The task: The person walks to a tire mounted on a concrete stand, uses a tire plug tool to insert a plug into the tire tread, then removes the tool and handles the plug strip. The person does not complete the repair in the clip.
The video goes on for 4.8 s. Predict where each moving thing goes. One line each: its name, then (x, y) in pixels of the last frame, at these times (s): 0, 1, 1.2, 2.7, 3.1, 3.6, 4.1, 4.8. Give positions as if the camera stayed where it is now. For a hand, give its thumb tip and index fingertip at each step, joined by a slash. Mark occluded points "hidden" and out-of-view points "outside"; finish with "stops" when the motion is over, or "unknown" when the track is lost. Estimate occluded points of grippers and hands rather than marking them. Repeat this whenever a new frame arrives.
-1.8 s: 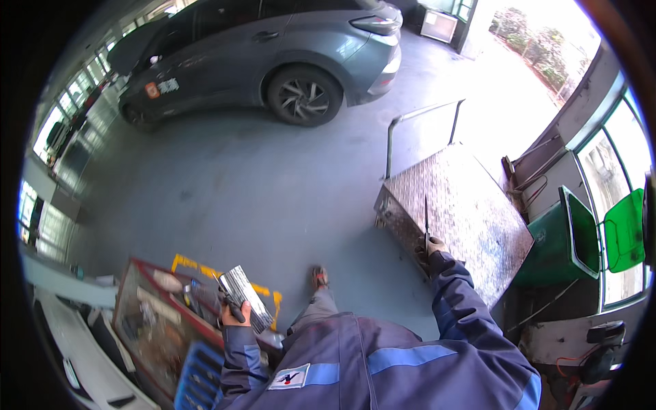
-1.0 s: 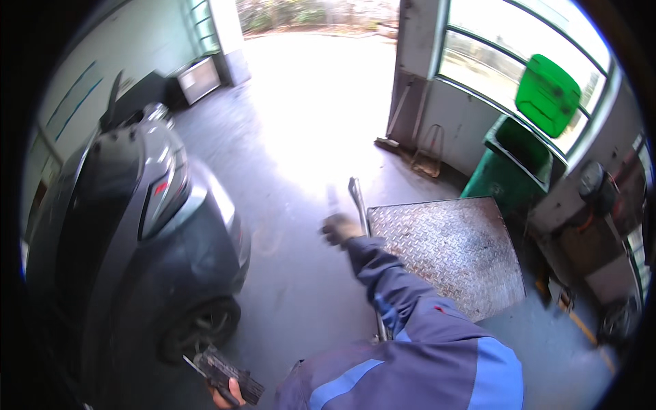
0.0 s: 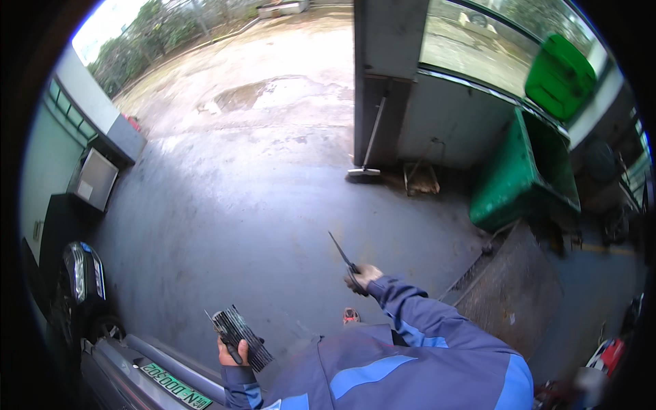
black-handled scissors: (347, 262) (353, 159) (343, 100) (412, 74) (442, 58) (459, 56) (474, 55) (486, 42)
sheet of black tire plug strips: (245, 338) (248, 111) (251, 101) (395, 24) (405, 25) (434, 24) (444, 25) (459, 21)
black T-handle tire tool: (229, 343) (237, 110) (241, 99) (391, 22) (402, 22) (431, 22) (441, 22) (457, 20)
left hand: (242, 340)/(225, 327) (247, 111)/(242, 112) (251, 98)/(247, 99) (393, 23)/(394, 23) (405, 24)/(404, 24) (433, 23)/(432, 24) (444, 24)/(442, 24) (459, 21)/(458, 21)
right hand: (343, 276)/(347, 280) (348, 162)/(349, 173) (339, 100)/(341, 107) (411, 73)/(408, 73) (438, 56)/(436, 59) (456, 55)/(455, 56) (472, 54)/(472, 54) (481, 54)/(480, 54)

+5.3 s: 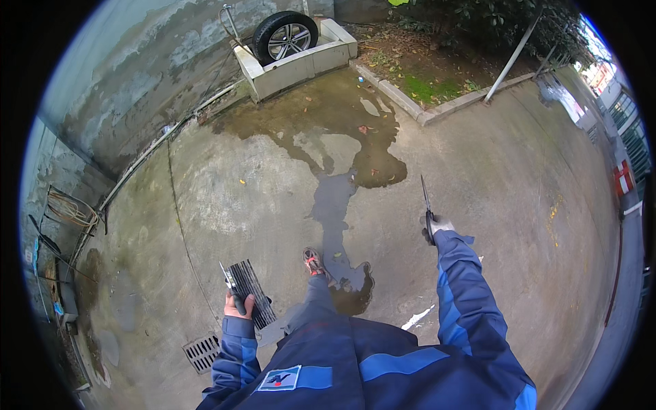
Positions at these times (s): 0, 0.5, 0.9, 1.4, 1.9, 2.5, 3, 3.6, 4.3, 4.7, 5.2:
black-handled scissors: (428, 211) (405, 149) (390, 118) (376, 50) (369, 59) (348, 61) (340, 46) (338, 38) stops
sheet of black tire plug strips: (252, 294) (265, 131) (275, 83) (298, 43) (312, 31) (324, 29) (325, 30) (324, 35) (323, 42) (325, 42) (331, 41)
small can of rubber cement: hidden hidden hidden (290, 35) (304, 24) (317, 27) (319, 27) (327, 30) (331, 53) (330, 45) (330, 45)
black T-handle tire tool: (236, 297) (254, 119) (272, 65) (292, 33) (309, 17) (318, 18) (319, 20) (325, 25) (318, 31) stops
left hand: (250, 295)/(244, 289) (264, 133)/(260, 129) (276, 81)/(274, 80) (297, 44)/(296, 42) (311, 32)/(309, 30) (323, 31)/(321, 31) (324, 32)/(323, 32) (327, 37)/(327, 37) (323, 42)/(321, 43) stops
right hand: (420, 222)/(423, 228) (406, 240)/(407, 252) (384, 122)/(389, 131) (371, 52)/(378, 58) (367, 60)/(373, 64) (351, 64)/(355, 63) (341, 50)/(341, 51) (329, 32)/(326, 37) (330, 59)/(333, 59) (331, 43)/(330, 46) (332, 41)/(331, 44)

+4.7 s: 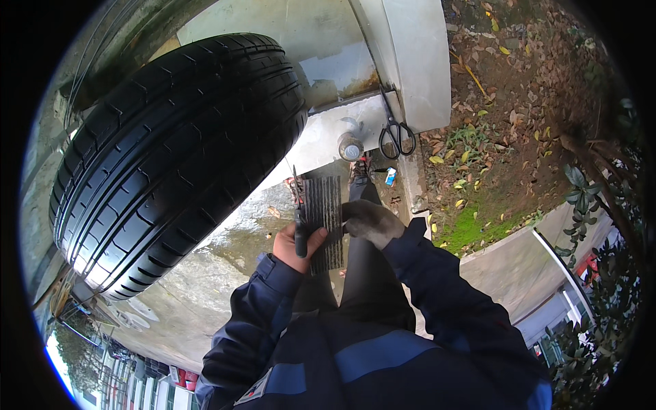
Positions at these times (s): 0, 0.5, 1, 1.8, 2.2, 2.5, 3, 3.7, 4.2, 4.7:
sheet of black tire plug strips: (324, 222) (353, 204) (352, 213) (385, 183) (383, 145) (378, 127) (378, 120) stops
black T-handle tire tool: (301, 230) (315, 210) (322, 210) (293, 164) (295, 163) stops
left hand: (324, 231)/(318, 231) (329, 212)/(327, 212) (326, 211)/(330, 209) (282, 180)/(273, 161) (283, 181)/(275, 160) (288, 184)/(282, 165) (316, 192)/(314, 178) (216, 243)/(193, 198) (173, 189)/(134, 135) (163, 190)/(133, 133)
right hand: (347, 218)/(341, 211) (350, 218)/(345, 213) (350, 223)/(340, 214) (386, 193)/(383, 189) (382, 157)/(386, 154) (389, 135)/(394, 132) (343, 165)/(354, 145) (355, 164)/(366, 137) (361, 168)/(371, 149) (360, 174)/(369, 154)

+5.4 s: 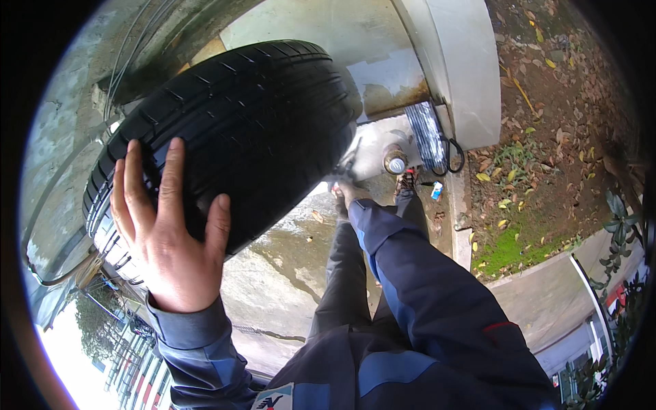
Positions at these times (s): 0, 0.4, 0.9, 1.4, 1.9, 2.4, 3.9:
small can of rubber cement: (396, 160) (396, 160) (396, 160) (396, 160) (392, 160) (395, 211) (392, 158)
can cap with brush applicator: (397, 165) (397, 165) (397, 165) (397, 165) (394, 165) (392, 216) (410, 175)
black T-handle tire tool: (345, 173) (356, 190) (369, 210) (356, 170) stops
left hand: (205, 199)/(178, 143) (228, 210)/(194, 152) (339, 266)/(338, 244) (334, 245)/(333, 239) (382, 217)/(372, 194) (398, 223)/(404, 191) (358, 184)/(359, 164)
right hand: (334, 184)/(337, 195) (331, 165)/(335, 174) (353, 205)/(358, 209) (351, 176)/(349, 186) (390, 168)/(404, 157) (401, 225)/(404, 207) (407, 188)/(417, 166)

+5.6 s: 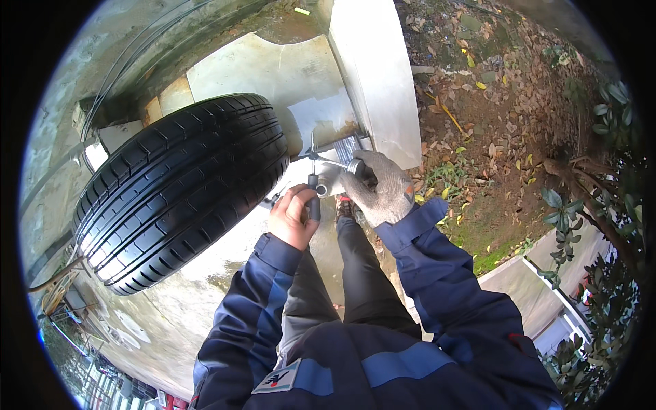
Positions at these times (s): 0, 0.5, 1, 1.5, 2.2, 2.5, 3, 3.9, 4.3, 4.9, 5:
can cap with brush applicator: (353, 167) (350, 131) (351, 115) (354, 139) (359, 129) (366, 167) (327, 194) (298, 196) hidden hidden hidden
black T-handle tire tool: (313, 195) (298, 185) (296, 188) (296, 188) (295, 194) (289, 200) (289, 225) (313, 212) (252, 171) (235, 182) (231, 185)
black tire on alloy wheel: (180, 190) (180, 190) (180, 190) (180, 190) (180, 190) (180, 190) (180, 190) (180, 190) (180, 190) (191, 202) (192, 203)
left hand: (309, 215)/(313, 194) (292, 202)/(284, 176) (284, 205)/(279, 176) (281, 204)/(281, 178) (279, 209)/(279, 182) (280, 215)/(281, 193) (288, 237)/(287, 221) (328, 255)/(313, 214) (96, 277)/(84, 266) (76, 234)/(67, 223) (75, 221)/(67, 209)
right hand: (344, 173)/(354, 152) (344, 139)/(347, 131) (347, 130)/(348, 116) (349, 139)/(351, 119) (355, 143)/(355, 124) (358, 175)/(365, 159) (327, 201)/(335, 191) (317, 223)/(322, 186) (250, 180)/(224, 157) (240, 183)/(213, 167) (238, 182)/(207, 164)

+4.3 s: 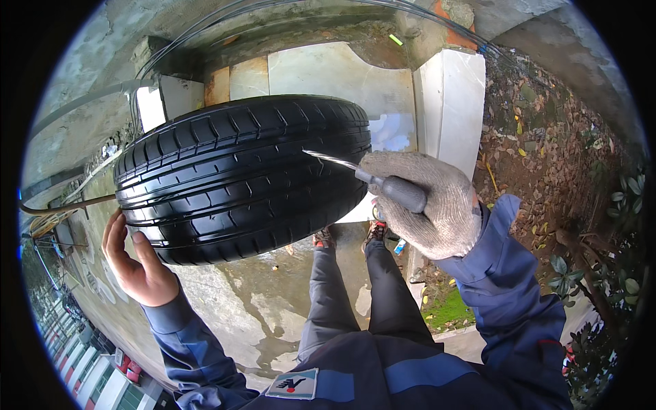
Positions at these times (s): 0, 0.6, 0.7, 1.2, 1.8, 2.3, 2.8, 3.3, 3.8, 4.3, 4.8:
black T-handle tire tool: (393, 188) (382, 192) (380, 194) (380, 201) (391, 207) (386, 203) (396, 190) (386, 177) (393, 214) (361, 139) (403, 177)
black tire on alloy wheel: (244, 178) (246, 184) (247, 185) (257, 191) (249, 195) (248, 190) (248, 192) (248, 190) stops
left hand: (135, 232)/(120, 213) (118, 172)/(108, 155) (122, 157)/(114, 140) (153, 140)/(151, 131) (161, 151)/(155, 135) (161, 154)/(155, 133) (165, 165)/(158, 143) (165, 166)/(158, 142) (168, 168)/(160, 142) (168, 137)/(161, 119) (179, 135)/(166, 120)
right hand: (387, 194)/(373, 165) (379, 193)/(359, 170) (379, 193)/(357, 165) (383, 203)/(371, 187) (401, 204)/(391, 178) (382, 202)/(378, 195) (369, 212)/(375, 215) (356, 190)/(367, 201) (391, 216)/(391, 208) (342, 136)/(346, 130) (409, 173)/(388, 145)

